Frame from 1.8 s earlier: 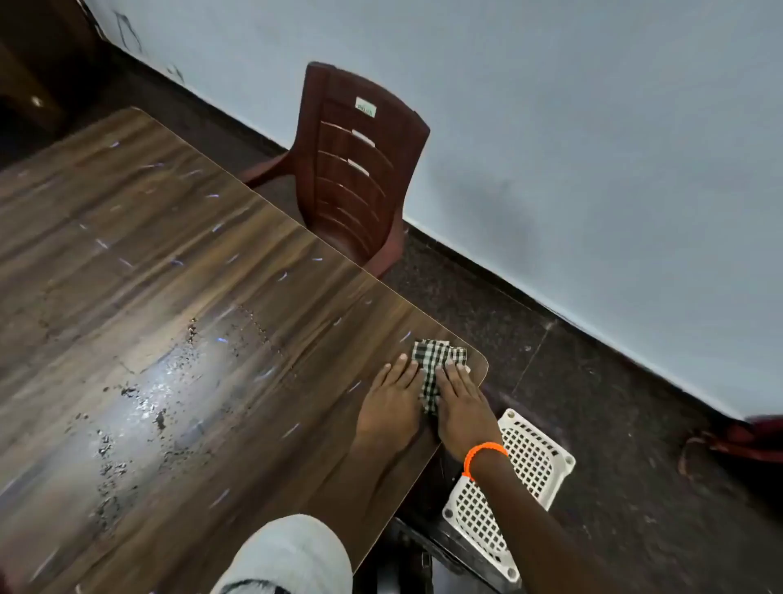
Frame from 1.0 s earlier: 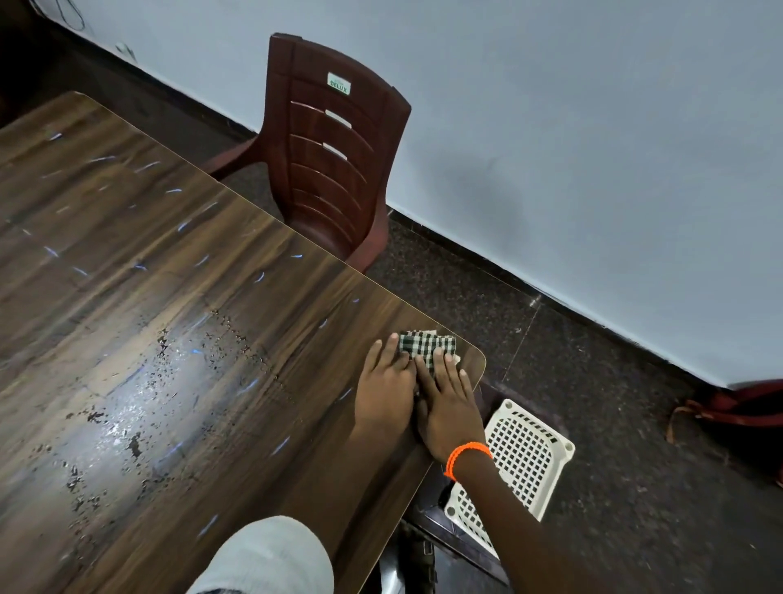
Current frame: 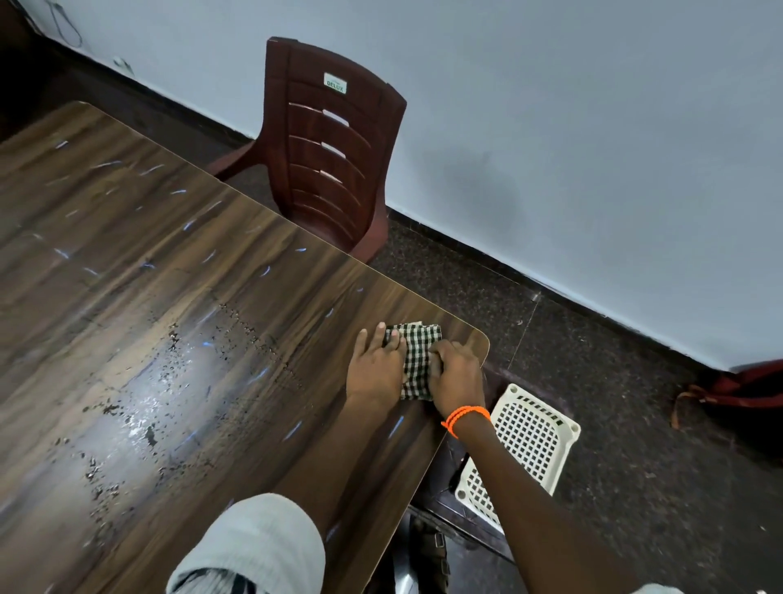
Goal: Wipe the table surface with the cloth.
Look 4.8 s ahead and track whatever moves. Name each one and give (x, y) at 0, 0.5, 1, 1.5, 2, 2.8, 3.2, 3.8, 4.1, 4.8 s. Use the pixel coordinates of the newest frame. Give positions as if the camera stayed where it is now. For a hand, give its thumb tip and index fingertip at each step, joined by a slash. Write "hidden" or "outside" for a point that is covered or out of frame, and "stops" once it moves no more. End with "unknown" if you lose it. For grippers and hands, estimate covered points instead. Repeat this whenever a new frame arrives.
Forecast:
green and white checkered cloth: (415, 359) (430, 361) (398, 313) (450, 366) (412, 344) (369, 375) (377, 440) (316, 450) (346, 495) (267, 535)
left hand: (403, 366)/(403, 332) (418, 380)/(426, 345) (392, 331)/(395, 303) (437, 390)/(450, 359) (418, 367)/(407, 342) (361, 398)/(358, 374) (381, 478)/(374, 452) (323, 486)/(308, 457) (357, 535)/(347, 504) (262, 574)/(256, 537)
right hand: (441, 357)/(434, 353) (444, 399)/(443, 364) (399, 341)/(403, 305) (446, 402)/(458, 365) (425, 377)/(418, 339) (375, 411)/(369, 370) (392, 489)/(380, 444) (335, 496)/(322, 450) (373, 546)/(355, 498) (295, 586)/(276, 538)

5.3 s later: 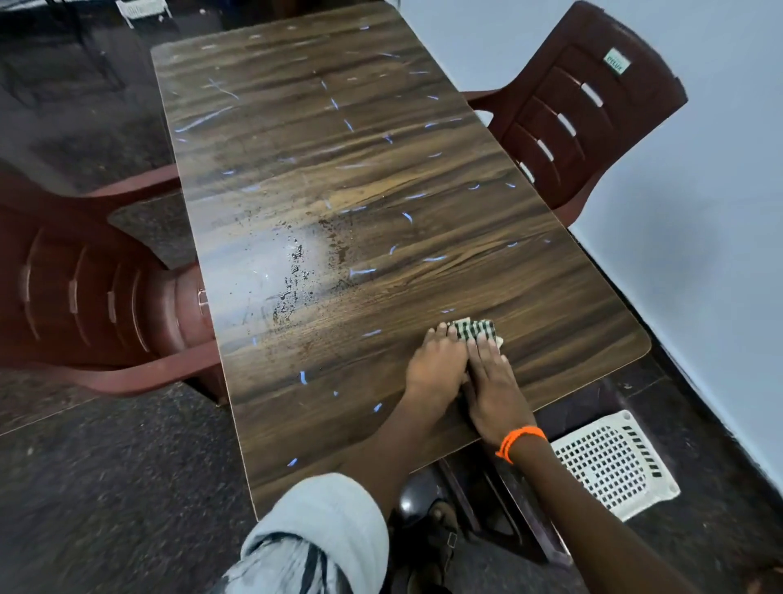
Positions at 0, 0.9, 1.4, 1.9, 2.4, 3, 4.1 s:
green and white checkered cloth: (471, 336) (374, 422) (356, 363) (298, 450) (291, 385) (284, 480) (277, 334)
left hand: (456, 363)/(453, 333) (364, 454)/(359, 421) (342, 396)/(339, 358) (281, 482)/(290, 441) (269, 416)/(276, 379) (265, 546)/(275, 506) (252, 359)/(270, 333)
right hand: (466, 375)/(473, 340) (384, 476)/(379, 432) (359, 403)/(360, 364) (306, 510)/(303, 461) (292, 429)/(298, 388) (290, 541)/(288, 491) (277, 382)/(286, 342)

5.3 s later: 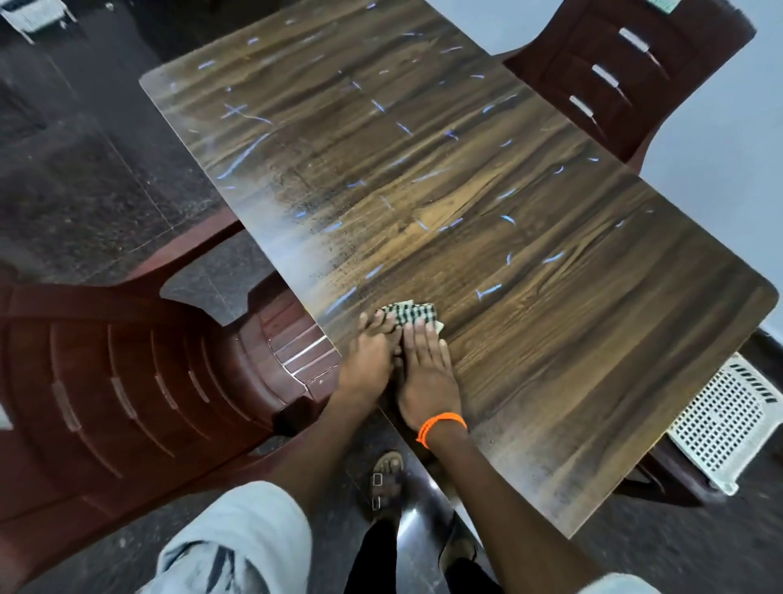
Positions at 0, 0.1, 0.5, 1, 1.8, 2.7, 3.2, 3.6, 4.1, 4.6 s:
green and white checkered cloth: (407, 320) (388, 331) (417, 347) (343, 303) (398, 264) (515, 317) (440, 267) (533, 332) (505, 239) (508, 287)
left hand: (391, 348)/(405, 322) (372, 365)/(386, 336) (395, 367)/(410, 347) (324, 333)/(336, 317) (377, 275)/(381, 265) (495, 334)/(501, 321) (420, 274)/(424, 262) (504, 358)/(523, 332) (483, 250)/(492, 244) (486, 301)/(504, 286)
right hand: (405, 364)/(414, 326) (387, 380)/(393, 341) (414, 394)/(425, 358) (343, 346)/(350, 311) (398, 303)/(405, 268) (504, 354)/(521, 326) (426, 301)/(443, 274) (507, 366)/(531, 349) (483, 270)/(508, 246) (481, 318)/(507, 298)

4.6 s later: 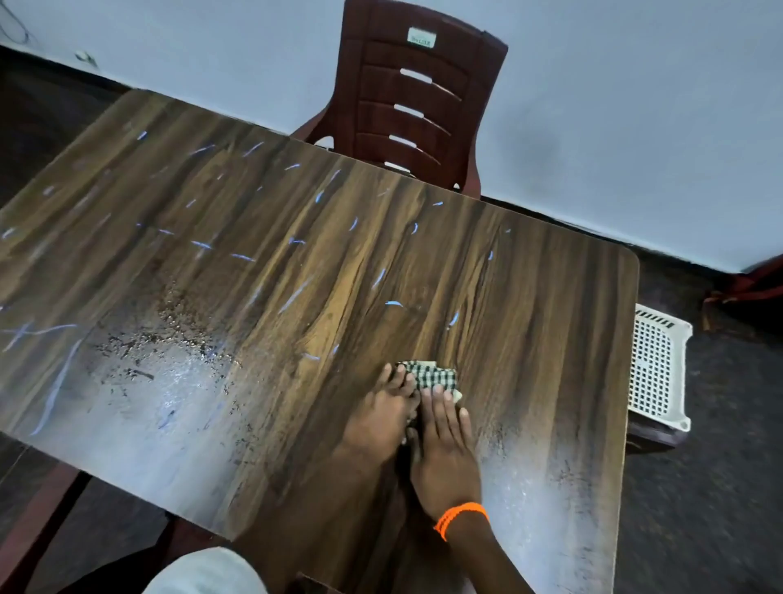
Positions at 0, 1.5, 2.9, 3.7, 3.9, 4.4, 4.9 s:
green and white checkered cloth: (427, 381) (482, 291) (446, 243) (539, 243) (510, 217) (421, 224) (561, 258)
left hand: (414, 409)/(422, 379) (463, 305)/(469, 292) (431, 256)/(430, 244) (517, 251)/(523, 236) (490, 220)/(490, 220) (406, 238)/(403, 230) (542, 262)/(547, 254)
right hand: (418, 432)/(432, 394) (472, 323)/(488, 296) (440, 269)/(453, 244) (525, 268)/(543, 248) (497, 242)/(514, 221) (417, 252)/(427, 226) (542, 286)/(565, 265)

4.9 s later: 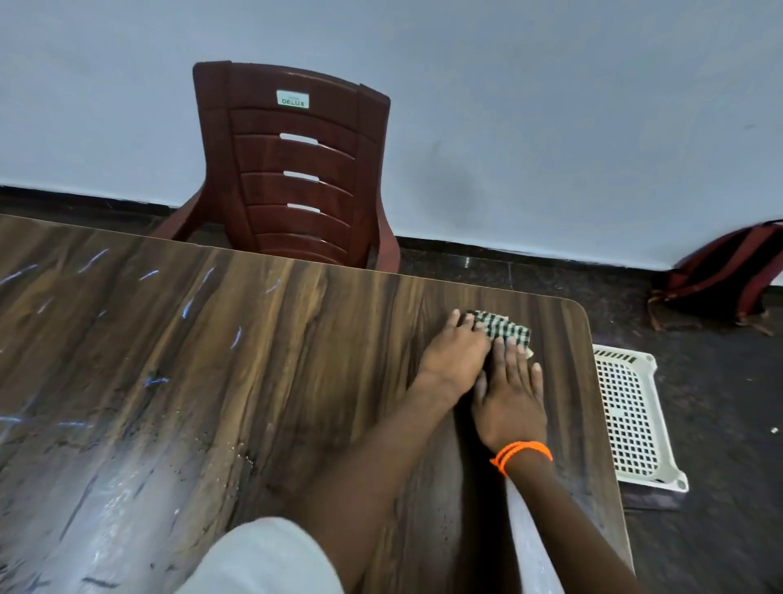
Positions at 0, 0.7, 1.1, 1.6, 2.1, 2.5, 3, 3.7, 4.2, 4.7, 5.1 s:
green and white checkered cloth: (498, 333) (359, 266) (283, 290) (238, 372) (237, 491) (246, 449) (171, 591) outside outside outside outside
left hand: (478, 342)/(481, 328) (340, 280)/(339, 280) (266, 311)/(270, 316) (222, 400)/(223, 376) (259, 580)/(237, 531) (234, 485)/(231, 457) outside outside outside outside outside
right hand: (484, 373)/(505, 341) (351, 296)/(363, 265) (283, 326)/(290, 290) (246, 421)/(247, 373) (255, 567)/(247, 498) (257, 504)/(258, 443) outside/(191, 592) outside outside outside outside

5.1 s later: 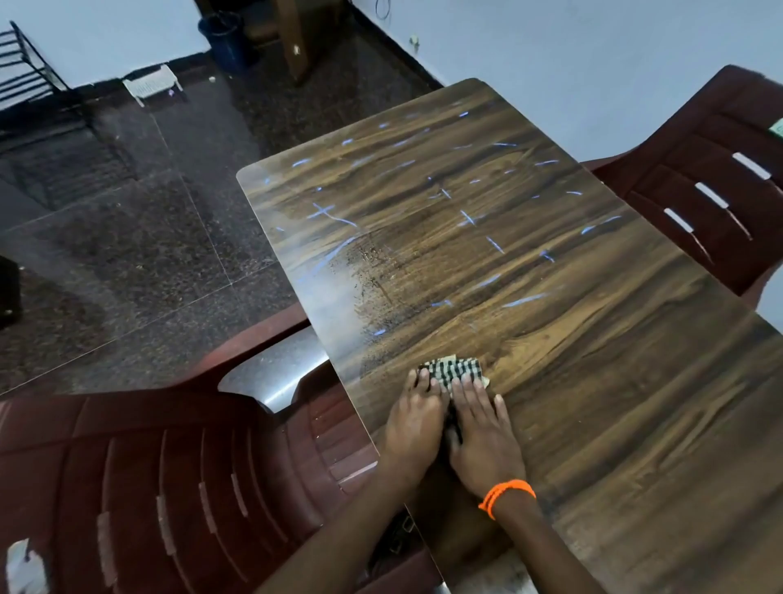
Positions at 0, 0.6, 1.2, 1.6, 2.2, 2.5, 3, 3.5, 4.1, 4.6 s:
green and white checkered cloth: (451, 375) (382, 372) (396, 366) (379, 390) (342, 327) (384, 348) (320, 299) (361, 272) (366, 301) (365, 301)
left hand: (445, 410)/(441, 386) (364, 384)/(368, 378) (371, 379)/(373, 371) (358, 397)/(365, 381) (321, 325)/(335, 319) (358, 347)/(371, 343) (302, 304)/(318, 299) (338, 272)/(348, 271) (340, 297)/(353, 295) (335, 301)/(360, 299)
right hand: (452, 432)/(459, 382) (370, 420)/(388, 378) (378, 399)/(398, 364) (363, 423)/(387, 395) (313, 362)/(344, 335) (359, 378)/(392, 354) (297, 331)/(322, 300) (334, 301)/(364, 280) (337, 320)/(369, 314) (328, 312)/(361, 314)

